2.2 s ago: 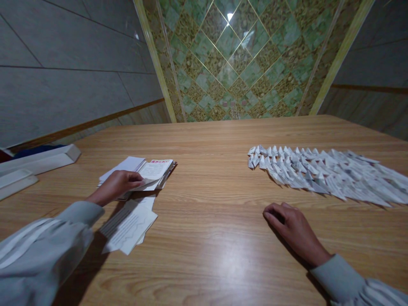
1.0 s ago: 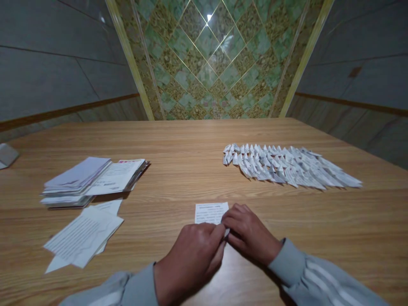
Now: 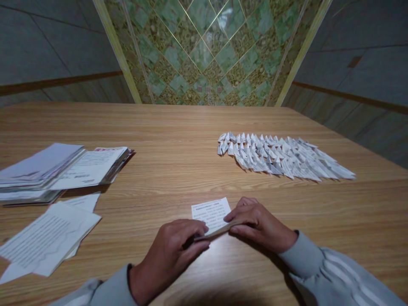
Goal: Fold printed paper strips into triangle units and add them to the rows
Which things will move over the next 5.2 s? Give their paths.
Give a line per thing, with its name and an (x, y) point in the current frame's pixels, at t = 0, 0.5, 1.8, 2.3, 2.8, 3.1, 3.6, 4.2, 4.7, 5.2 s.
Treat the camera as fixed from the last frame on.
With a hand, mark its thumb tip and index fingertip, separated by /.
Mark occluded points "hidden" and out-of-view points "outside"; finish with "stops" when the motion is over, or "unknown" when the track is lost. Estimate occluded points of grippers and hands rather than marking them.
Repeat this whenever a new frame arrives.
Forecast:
left hand: (205, 241)/(207, 235) (197, 225)/(205, 198) (210, 285)/(225, 229) (215, 280)/(225, 232) (206, 241)/(212, 234) (207, 237)/(210, 231) (200, 229)/(202, 233) (203, 231)/(205, 207) (201, 235)/(206, 239) (198, 222)/(200, 198)
right hand: (229, 230)/(227, 235) (223, 214)/(229, 224) (226, 215)/(225, 203) (235, 218)/(222, 196) (216, 231)/(218, 234) (214, 225)/(216, 232) (215, 224)/(220, 235) (231, 210)/(229, 215) (223, 227)/(222, 228) (220, 215)/(227, 221)

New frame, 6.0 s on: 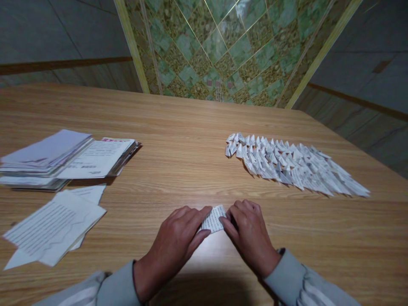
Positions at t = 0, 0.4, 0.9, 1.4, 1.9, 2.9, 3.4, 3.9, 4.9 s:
small printed paper sheet: (214, 219) (214, 215) (214, 217) (211, 216) (216, 216) (220, 219) (223, 218) (221, 215) (222, 214)
left hand: (209, 229)/(212, 211) (213, 238)/(220, 230) (210, 243)/(218, 232) (200, 250)/(208, 230) (203, 236)/(209, 227) (214, 230)/(216, 234) (218, 233)/(214, 236) (213, 221)/(206, 225) (217, 226)/(213, 225)
right hand: (223, 217)/(228, 223) (222, 217)/(229, 222) (225, 218)/(220, 211) (218, 253)/(216, 218) (225, 237)/(221, 219) (239, 221)/(230, 221) (224, 241)/(226, 239) (223, 228)/(229, 233) (225, 229)/(229, 229)

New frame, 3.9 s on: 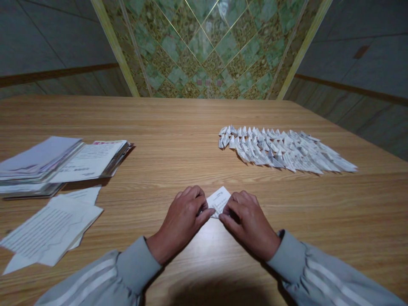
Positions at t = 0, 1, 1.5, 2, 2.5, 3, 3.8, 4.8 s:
small printed paper sheet: (218, 202) (219, 201) (224, 202) (221, 204) (221, 214) (220, 211) (220, 212) (221, 215)
left hand: (211, 209)/(204, 213) (215, 213)/(211, 213) (216, 216)/(216, 212) (216, 218)/(219, 213) (219, 232)/(225, 228) (213, 256)/(224, 226) (213, 243)/(223, 224) (214, 209)/(213, 209)
right hand: (221, 214)/(227, 218) (223, 216)/(226, 215) (234, 202)/(237, 205) (233, 212)/(228, 213) (227, 217)/(231, 215) (225, 213)/(232, 213) stops

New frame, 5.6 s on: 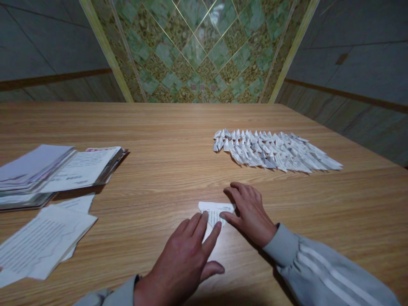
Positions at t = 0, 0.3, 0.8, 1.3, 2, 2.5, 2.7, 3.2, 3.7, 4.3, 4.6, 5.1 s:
small printed paper sheet: (215, 214) (216, 215) (214, 214) (216, 216) (221, 231) (222, 229) (222, 229) (221, 229) (214, 216) (209, 217) (212, 217) (214, 217)
left hand: (217, 272)/(218, 226) (219, 271)/(219, 225) (221, 278)/(218, 229) (217, 279)/(221, 228) (225, 288)/(232, 243) (228, 285)/(232, 241) (228, 285)/(231, 242) (229, 284)/(232, 242) (217, 255)/(222, 225) (211, 254)/(220, 227) (208, 254)/(221, 225) (211, 258)/(221, 226)
right hand: (224, 212)/(225, 193) (233, 206)/(232, 182) (218, 239)/(215, 236) (237, 205)/(232, 207) (229, 222)/(228, 218) (230, 221)/(229, 220) (229, 222)/(230, 224) (224, 224)/(228, 226) (216, 215)/(220, 218) (223, 232)/(209, 214) (221, 243)/(212, 219) (234, 240)/(219, 219)

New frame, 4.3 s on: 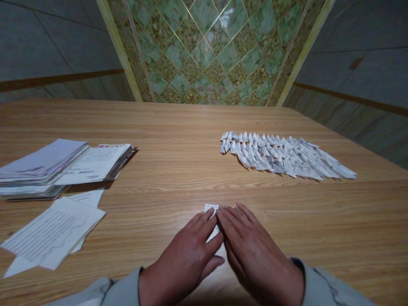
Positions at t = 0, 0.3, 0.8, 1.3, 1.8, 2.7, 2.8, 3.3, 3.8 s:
small printed paper sheet: (215, 219) (218, 220) (220, 220) (224, 219) (221, 221) (217, 226) (218, 228) (220, 215) (219, 214)
left hand: (216, 258)/(226, 230) (213, 258)/(227, 229) (216, 262)/(227, 230) (218, 259)/(227, 231) (216, 246)/(217, 223) (207, 220)/(205, 219) (208, 220)/(207, 219) (212, 222)/(210, 226) (211, 224)/(208, 226)
right hand: (230, 236)/(216, 217) (226, 247)/(218, 222) (240, 245)/(225, 222) (241, 230)/(235, 223) (233, 232)/(230, 230) (227, 228)/(225, 217) (226, 228)/(222, 212) (228, 215)/(230, 222) (230, 225)/(228, 225)

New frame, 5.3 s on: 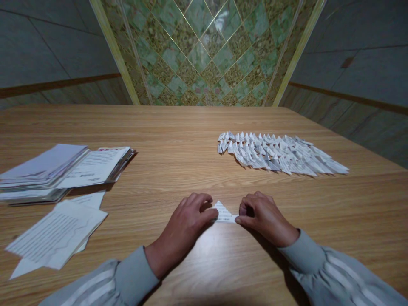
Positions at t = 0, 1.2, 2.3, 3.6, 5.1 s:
small printed paper sheet: (222, 213) (220, 211) (220, 217) (214, 224) (214, 228)
left hand: (211, 217)/(215, 217) (212, 219)/(213, 218) (211, 212)/(212, 218) (221, 222)/(210, 219) (205, 223)/(211, 228)
right hand: (238, 218)/(243, 218) (230, 226)/(232, 228) (228, 213)/(232, 221) (216, 231)/(220, 226) (227, 219)/(219, 204)

